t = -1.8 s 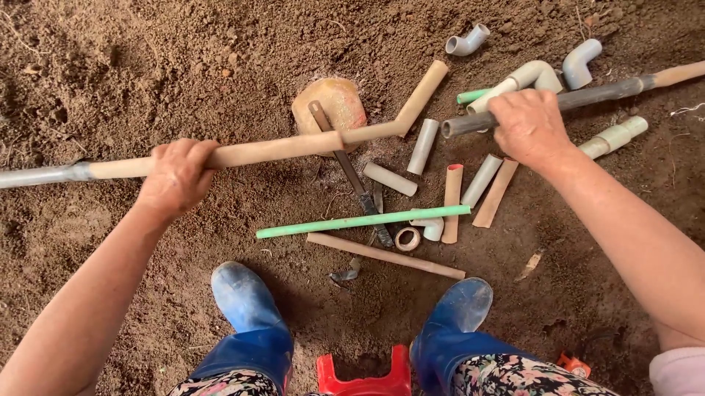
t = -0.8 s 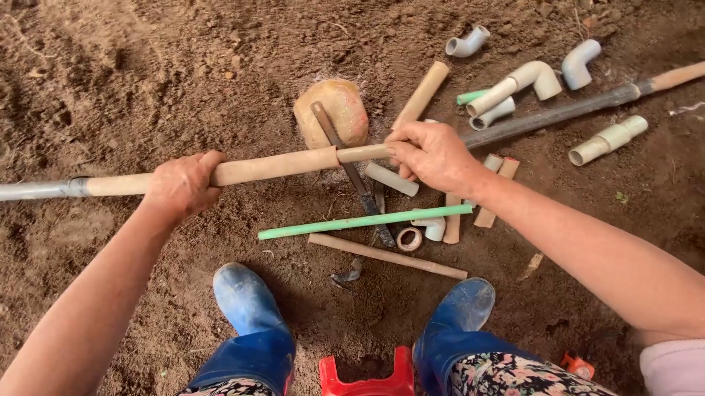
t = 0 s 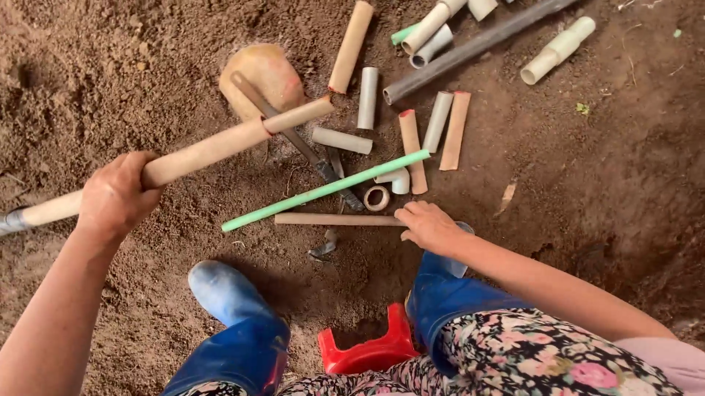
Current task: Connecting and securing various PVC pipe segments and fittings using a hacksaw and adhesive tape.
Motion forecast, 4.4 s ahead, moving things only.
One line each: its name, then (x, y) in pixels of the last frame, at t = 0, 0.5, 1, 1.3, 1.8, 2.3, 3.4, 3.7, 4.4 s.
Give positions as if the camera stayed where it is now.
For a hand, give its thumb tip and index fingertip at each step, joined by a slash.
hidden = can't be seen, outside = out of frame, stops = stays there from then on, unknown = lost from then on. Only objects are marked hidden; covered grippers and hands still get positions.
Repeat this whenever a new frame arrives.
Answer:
beige hose joined to light gray pipe with elbow: (53, 209) (53, 214) (51, 213) (53, 216) (65, 213) (60, 210) (50, 188) (49, 187) outside
dark gray straight pipe: (485, 42) (485, 42) (485, 42) (485, 42) (485, 42) (485, 42) (485, 42) (485, 42) outside
long green pipe: (326, 190) (324, 196) (353, 173) (441, 45) (442, 43) (470, 29) (622, 267) stops
thin tan hose piece: (352, 220) (335, 219) (389, 159) (470, 46) (533, 47) (418, 86) (368, 91) stops
off-white stepped pipe fitting: (557, 49) (557, 49) (557, 49) (557, 49) (557, 49) (557, 49) (562, 48) (560, 86) (597, 110)
left hand: (157, 183)/(153, 166) (160, 192)/(156, 170) (158, 184)/(151, 160) (160, 190)/(157, 168) (205, 186)/(203, 172) (210, 183)/(210, 160) (175, 150)/(159, 121) (176, 141)/(168, 122) (174, 180)/(175, 164)
right hand: (406, 237)/(400, 219) (398, 187)/(389, 174) (457, 158)/(446, 146) (484, 131)/(497, 116) (507, 66)/(492, 63) (411, 165)/(415, 165) (516, 90)/(524, 70) (475, 125)/(480, 130) (396, 69)/(399, 40)

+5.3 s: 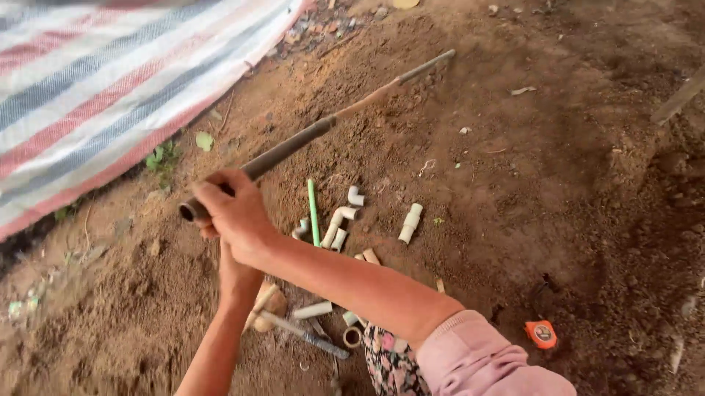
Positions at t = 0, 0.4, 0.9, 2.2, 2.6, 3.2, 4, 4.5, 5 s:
dark gray straight pipe: (270, 158) (232, 184) (147, 200) (62, 239) (39, 245) (76, 265) outside (28, 301) (118, 303)
curved pinkish hose with gray pipe end: (372, 97) (379, 135) (340, 131) (316, 145) (319, 140) (312, 129) (260, 153) (254, 161) (244, 184)
left hand: (283, 256)/(263, 231) (243, 170)/(256, 173) (78, 206)/(108, 199) (147, 190)/(161, 195) (188, 188)/(173, 181) (204, 188)/(219, 202) (140, 189)/(167, 188) (120, 216)/(160, 223) (256, 196)/(238, 175)
right hand: (192, 188)/(202, 187) (244, 166)/(243, 162) (330, 127)/(335, 143) (323, 121)/(339, 127) (323, 113)/(333, 121) (296, 118)/(302, 123) (274, 125)/(262, 135) (274, 129)/(273, 135) (244, 159)/(247, 159)

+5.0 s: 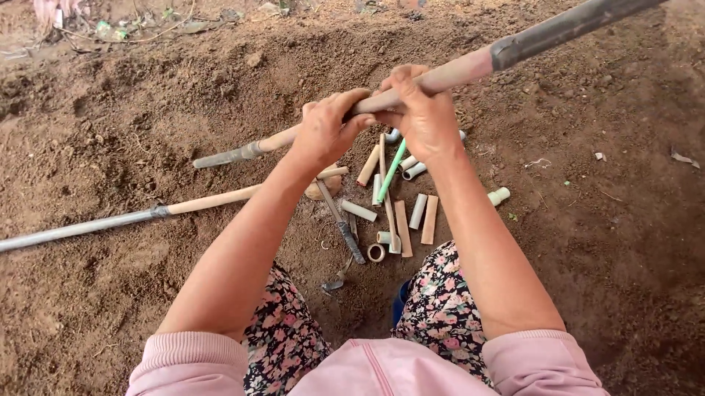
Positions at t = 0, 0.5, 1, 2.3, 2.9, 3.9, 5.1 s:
dark gray straight pipe: (226, 157) (220, 165) (226, 166) (244, 180) (247, 182) (247, 198) (229, 210)
curved pinkish hose with gray pipe end: (386, 100) (390, 116) (389, 120) (429, 86) (443, 79) (493, 73) (478, 60)
left hand: (374, 121)/(367, 91) (388, 129)/(384, 108) (381, 126)/(387, 118) (372, 121)/(373, 112) (370, 125)/(366, 113) (368, 134)/(364, 123) (368, 146)/(366, 126)
right hand: (398, 75)/(397, 76) (420, 71)/(433, 85) (385, 97)/(406, 96) (400, 92)/(395, 92) (402, 92)/(400, 90) (386, 111)/(387, 99) (394, 98)/(405, 89)

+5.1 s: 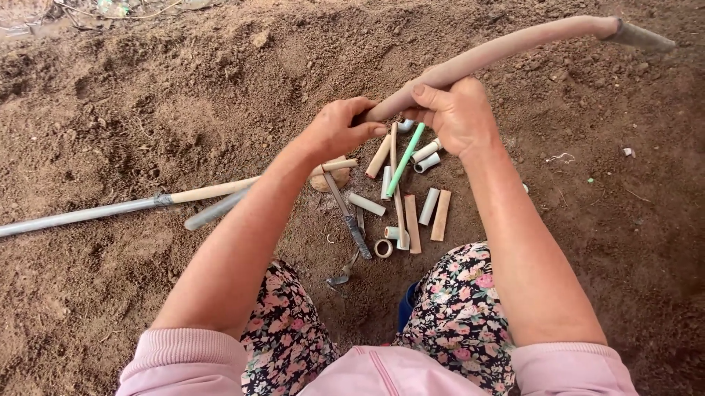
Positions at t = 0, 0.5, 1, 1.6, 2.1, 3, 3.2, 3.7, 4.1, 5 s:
dark gray straight pipe: (237, 199) (268, 172) (260, 175) (267, 160) (267, 161) (345, 186) (331, 192) (215, 256) (189, 269) (177, 280)
curved pinkish hose with gray pipe end: (507, 46) (507, 47) (517, 52) (517, 49) (511, 73) (528, 47) (536, 48) (523, 51) (507, 57) (440, 99)
left hand: (382, 136)/(380, 115) (389, 123)/(382, 112) (379, 131)/(375, 121) (373, 139)/(357, 119) (378, 131)/(361, 123) (415, 158)/(408, 150) (417, 144)/(408, 136) (416, 140)/(402, 133) (404, 148)/(400, 143) (395, 152)/(393, 146)
right hand: (412, 86)/(424, 77) (396, 99)/(413, 84) (408, 92)/(406, 85) (402, 93)/(400, 89) (420, 81)/(418, 86) (468, 52)/(464, 62) (490, 41)/(479, 59) (486, 41)/(480, 55) (475, 46)/(472, 54) (470, 55)/(467, 66)

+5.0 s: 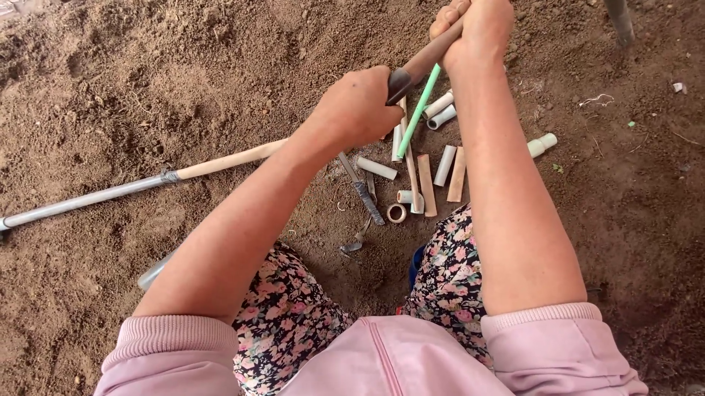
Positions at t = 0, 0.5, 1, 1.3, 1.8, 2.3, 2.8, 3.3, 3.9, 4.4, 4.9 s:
beige hose joined to light gray pipe with elbow: (191, 172) (191, 172) (191, 172) (226, 133) (235, 123) (270, 123) (303, 167) (259, 176) (231, 172) (236, 162) (231, 149)
dark gray straight pipe: (160, 268) (205, 183) (306, 212) stops
curved pinkish hose with gray pipe end: (441, 46) (466, 41) (499, 34) (523, 30) outside outside outside (600, 8) (584, 9) (580, 15) (563, 40)
left hand: (389, 114)/(387, 106) (325, 130)/(317, 120) (328, 182)/(313, 164) (321, 146)/(314, 139) (335, 140)/(323, 139) (339, 128)/(334, 121) (354, 153)/(353, 149) (380, 140)/(372, 140) (384, 136)/(373, 132) (381, 130)/(371, 130) (375, 122)/(381, 95)

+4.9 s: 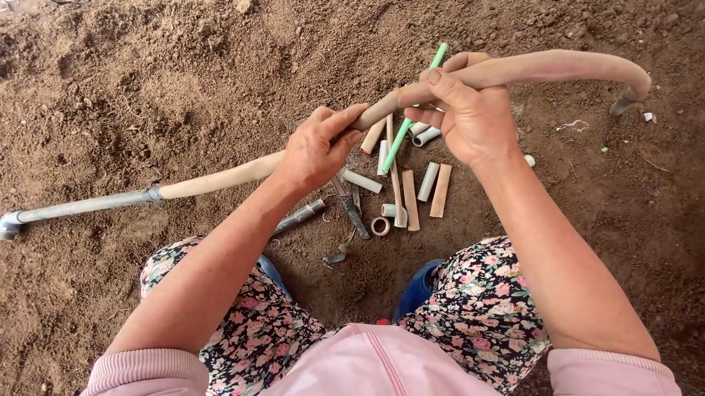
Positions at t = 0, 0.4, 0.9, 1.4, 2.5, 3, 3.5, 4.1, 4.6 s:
beige hose joined to light gray pipe with elbow: (175, 190) (176, 190) (176, 190) (174, 197) (161, 193) (173, 197) (167, 208) (179, 198) (175, 202)
curved pinkish hose with gray pipe end: (540, 66) (527, 69) (517, 67) (509, 65) (464, 88) (462, 76) (465, 83) (474, 68) (465, 78)
left hand: (359, 134)/(365, 107) (359, 136)/(370, 99) (355, 139)/(379, 103) (359, 150)/(378, 113) (355, 141)/(350, 152) (363, 140)/(356, 157) (364, 137)/(359, 162) (368, 168)/(352, 154) (370, 150)/(347, 150)
right hand: (433, 75)/(447, 66) (434, 74)/(441, 69) (433, 71)/(440, 67) (418, 86)/(421, 85) (384, 103)/(391, 96) (419, 54)/(393, 100) (404, 81)/(408, 77) (430, 52)/(430, 59) (423, 62)/(421, 65)

